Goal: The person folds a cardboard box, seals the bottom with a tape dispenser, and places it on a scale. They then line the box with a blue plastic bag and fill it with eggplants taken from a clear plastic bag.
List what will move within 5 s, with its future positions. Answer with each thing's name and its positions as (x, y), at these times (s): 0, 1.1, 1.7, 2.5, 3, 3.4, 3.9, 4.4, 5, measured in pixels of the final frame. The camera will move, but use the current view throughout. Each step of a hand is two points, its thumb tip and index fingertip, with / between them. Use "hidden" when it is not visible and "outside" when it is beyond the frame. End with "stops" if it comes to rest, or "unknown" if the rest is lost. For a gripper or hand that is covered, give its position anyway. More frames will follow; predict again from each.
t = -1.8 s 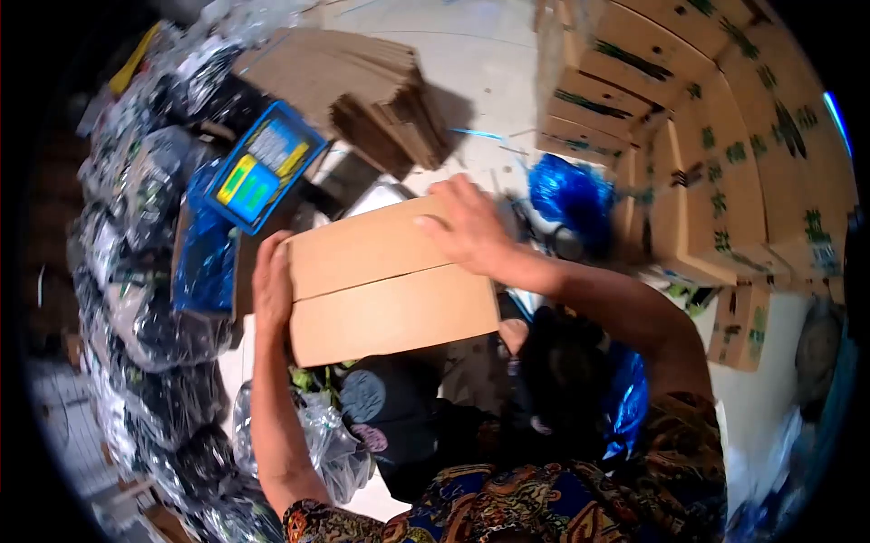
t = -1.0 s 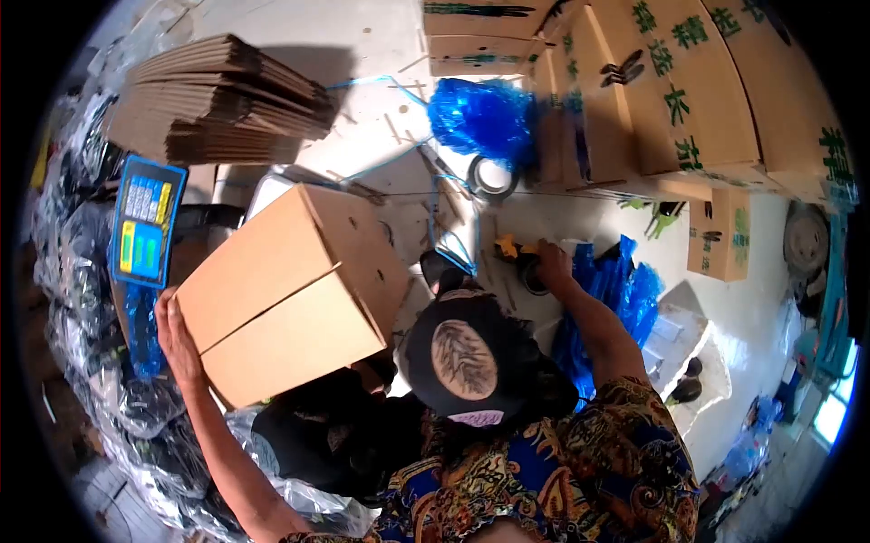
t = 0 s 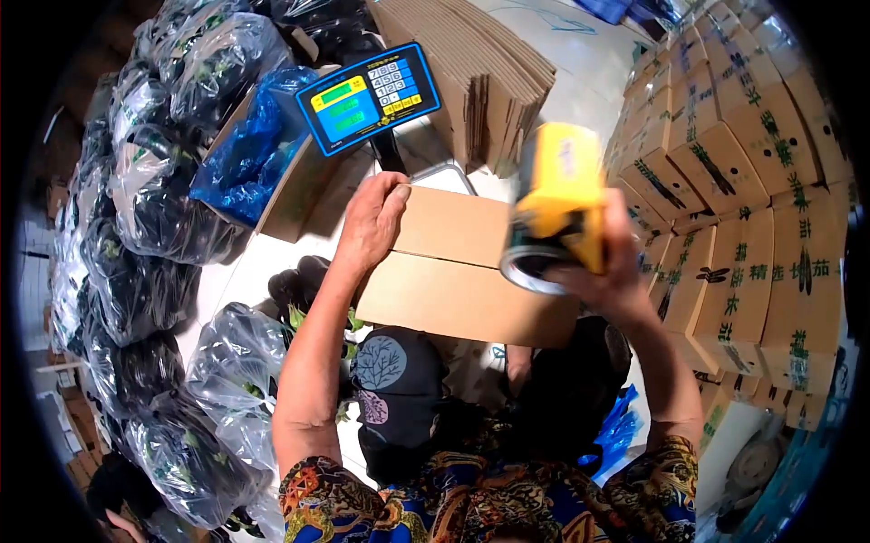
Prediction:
brown cardboard box: (462, 266) (408, 272) (408, 272) (444, 271) (450, 267) (441, 264) (487, 267) (527, 268) (574, 264)
yellow tape dispenser: (557, 206) (465, 235) (442, 246) (427, 247) (432, 243) (422, 242) (587, 287) (594, 299) (581, 302)
left hand: (403, 188)/(403, 185) (409, 209)/(414, 234) (290, 222)/(294, 239) (384, 241)/(381, 249) (396, 223)/(399, 215) (406, 196)/(390, 160) (408, 195)/(391, 165) (414, 190)/(401, 167) (416, 189)/(408, 168)
right hand: (543, 274)/(571, 191) (481, 279)/(489, 211) (469, 291)/(470, 215) (451, 284)/(447, 222) (458, 276)/(456, 216) (450, 279)/(455, 224) (610, 319)/(621, 268) (595, 325)/(611, 282) (592, 321)/(599, 297)

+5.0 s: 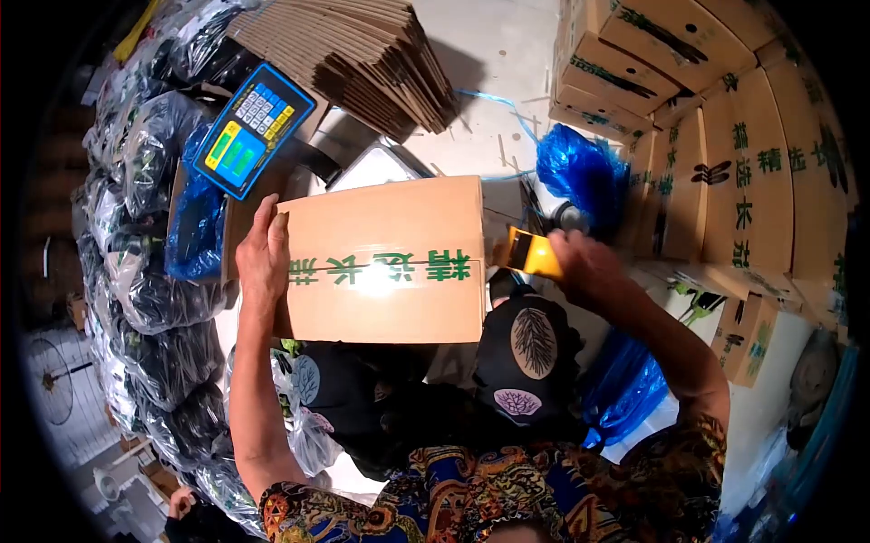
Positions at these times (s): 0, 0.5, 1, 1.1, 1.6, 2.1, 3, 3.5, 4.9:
brown cardboard box: (381, 262) (405, 251) (399, 241) (394, 241) (375, 226) (339, 328) (396, 276) (406, 274) (388, 280)
yellow tape dispenser: (534, 254) (568, 289) hidden hidden hidden hidden hidden hidden (600, 341)
left hand: (279, 215)/(275, 195) (280, 212)/(273, 192) (279, 210)/(271, 196) (277, 205)/(270, 192) (244, 225)/(248, 210) (243, 281)/(253, 249) (315, 279)/(338, 274) (335, 276)/(351, 268) (267, 302)/(271, 287)
right hand: (555, 273)/(555, 242) (563, 297)/(573, 280) (471, 191)/(466, 170) (474, 185)/(467, 173) (494, 189)/(470, 197) (394, 409)/(371, 406) (479, 201)/(466, 203) (465, 229)/(467, 228) (606, 388)/(608, 396)

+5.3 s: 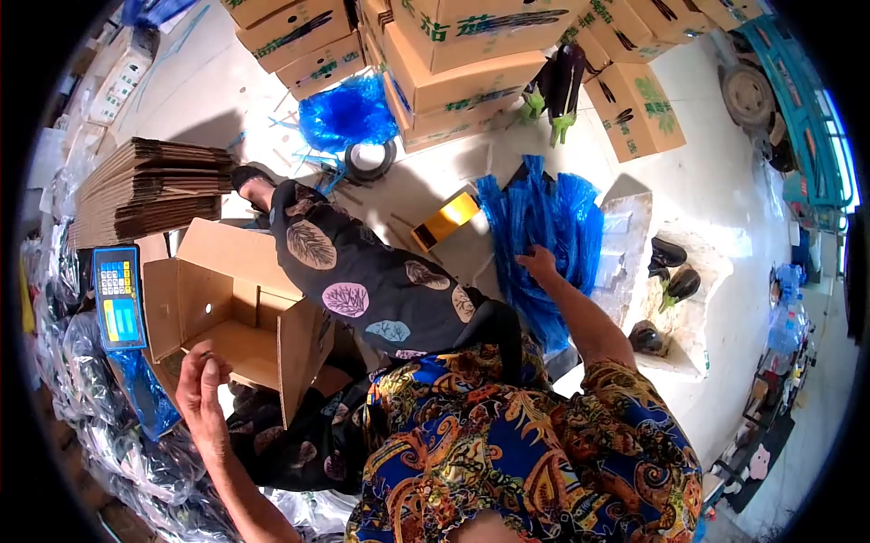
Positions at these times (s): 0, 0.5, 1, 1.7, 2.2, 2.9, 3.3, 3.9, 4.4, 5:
blue plastic bag: (546, 247) (560, 243) (452, 232) (185, 214) (164, 288) (171, 387) (186, 369) (239, 384) (210, 356) (199, 354)
left hand: (210, 363)/(209, 346) (250, 360)/(249, 339) (471, 292)/(474, 268) (198, 350)/(198, 339) (144, 305)/(153, 306) (129, 353)/(121, 341) (137, 361)/(119, 342) (168, 358)/(144, 335) (169, 359)/(170, 348) (144, 363)/(147, 365)
right hand: (516, 256)/(524, 252) (541, 242)/(559, 244) (444, 223)/(410, 172) (117, 140)/(113, 79) (178, 307)/(145, 245) (355, 474)/(301, 454) (231, 382)/(217, 359) (186, 332)/(181, 310) (179, 363)/(174, 351) (180, 312)/(177, 314)

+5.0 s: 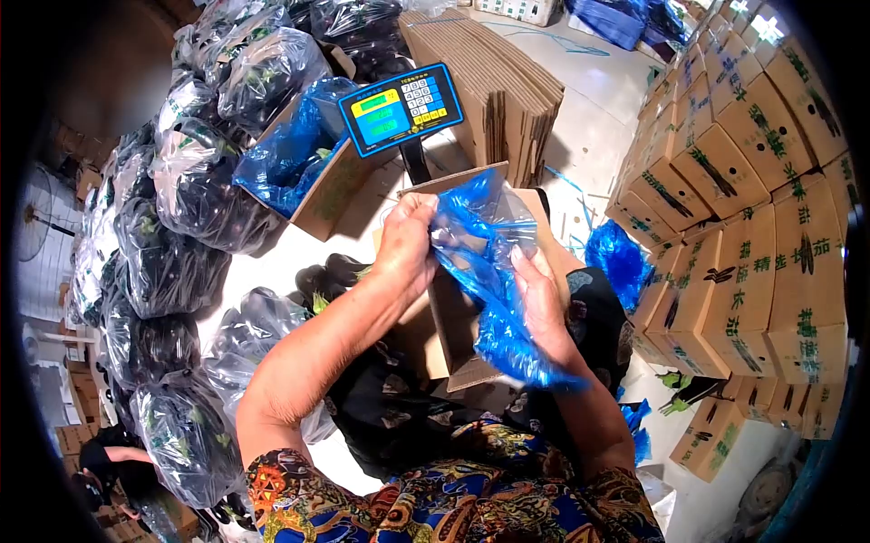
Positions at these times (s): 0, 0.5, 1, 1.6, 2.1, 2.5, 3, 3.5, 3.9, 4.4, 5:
brown cardboard box: (469, 282) (469, 282) (469, 282) (469, 282) (469, 282) (469, 282) (469, 282) (484, 298) (482, 286) (485, 286) (492, 293)
blue plastic bag: (489, 278) (465, 252) (460, 218) (474, 266) (480, 238) (496, 249) (495, 294) (484, 291) (487, 284) (494, 278) (503, 287)
left hand: (434, 199)/(440, 206) (333, 232)/(332, 231) (300, 198)/(300, 203) (371, 266)/(371, 261) (368, 266)/(367, 250) (425, 320)/(438, 302) (433, 436)/(438, 426) (455, 438)/(460, 433) (393, 349)/(386, 334) (406, 319)/(397, 309) (412, 326)/(422, 314)
right hand: (522, 245)/(512, 238) (607, 200)/(605, 204) (622, 161)/(618, 167) (564, 226)/(564, 228) (557, 240)/(556, 227) (556, 302)/(554, 298) (582, 401)/(580, 404) (512, 354)/(506, 340) (484, 366)/(481, 352) (490, 371)/(488, 356) (521, 394)/(505, 386)

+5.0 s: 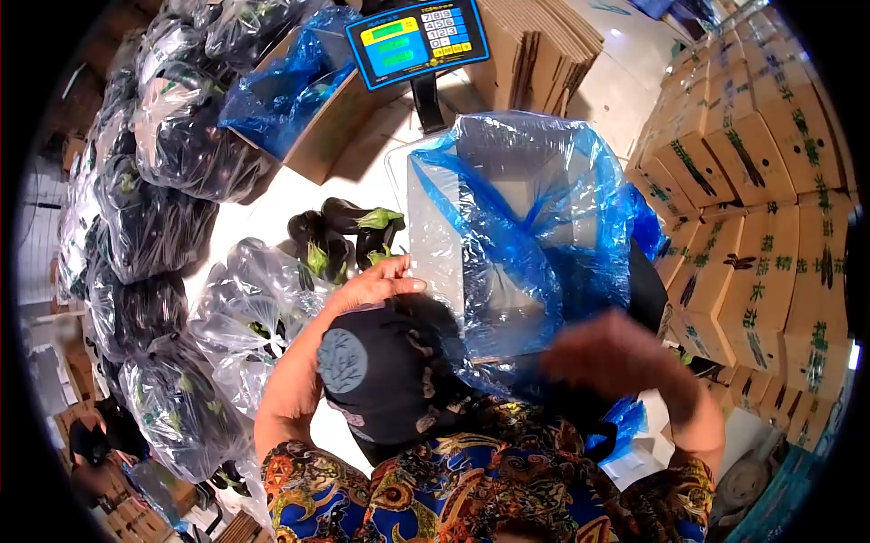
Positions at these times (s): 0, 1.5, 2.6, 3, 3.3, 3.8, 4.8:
brown cardboard box: (517, 251) (503, 210) stops
blue plastic bag: (527, 244) (526, 212) stops
dark purple eggplant: hidden (279, 194) (473, 193) (468, 180) stops
dark purple eggplant: (353, 217) hidden (347, 214) (312, 203) (386, 180) (539, 204) (516, 211)
left hand: (426, 286)/(437, 271) (283, 270)/(308, 230) (359, 238)/(359, 205) (305, 237)/(285, 209) (366, 250)/(333, 185) (397, 220)/(401, 205) (369, 260)/(358, 244)
right hand: (561, 377)/(543, 367) (487, 221)/(474, 213) (476, 219)/(472, 211) (477, 234)/(481, 231) (439, 187)/(415, 184) (534, 196)/(543, 176) (508, 201)/(511, 167)

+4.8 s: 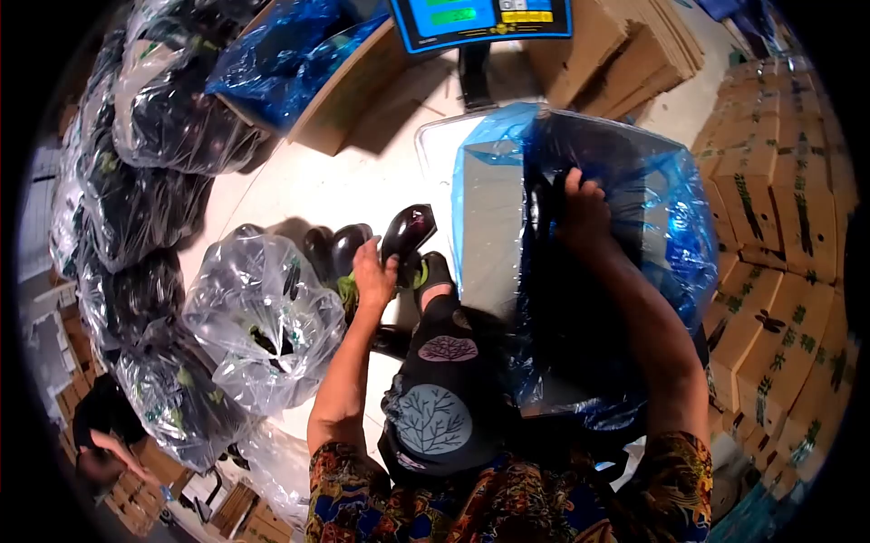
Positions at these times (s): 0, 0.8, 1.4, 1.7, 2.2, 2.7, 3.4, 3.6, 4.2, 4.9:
curved dark purple eggplant: (406, 235) (387, 262) stops
large reddish-purple eggplant: hidden hidden hidden (235, 385) (235, 385) (240, 385) (234, 422) (220, 436) (268, 434) (371, 398)
clear plastic bag of eggplants: (262, 320) (262, 320) (246, 335) (265, 320) (251, 339) (227, 360) stops
left hand: (390, 256)/(378, 237) (365, 288)/(356, 278) (264, 329)/(266, 311) (316, 328)/(297, 311) (331, 354)/(321, 342) (308, 364)/(289, 346) (221, 431)/(255, 382) (207, 426)/(246, 370) (323, 431)/(263, 289) (391, 406)/(361, 384)
right hand: (562, 211)/(572, 173) (580, 216)/(575, 188) (425, 292)/(417, 265) (356, 314)/(339, 300) (372, 320)/(363, 310) (377, 324)/(375, 305) (378, 297)/(373, 275) (374, 320)/(373, 297) (320, 293)/(318, 236) (378, 315)/(378, 291)

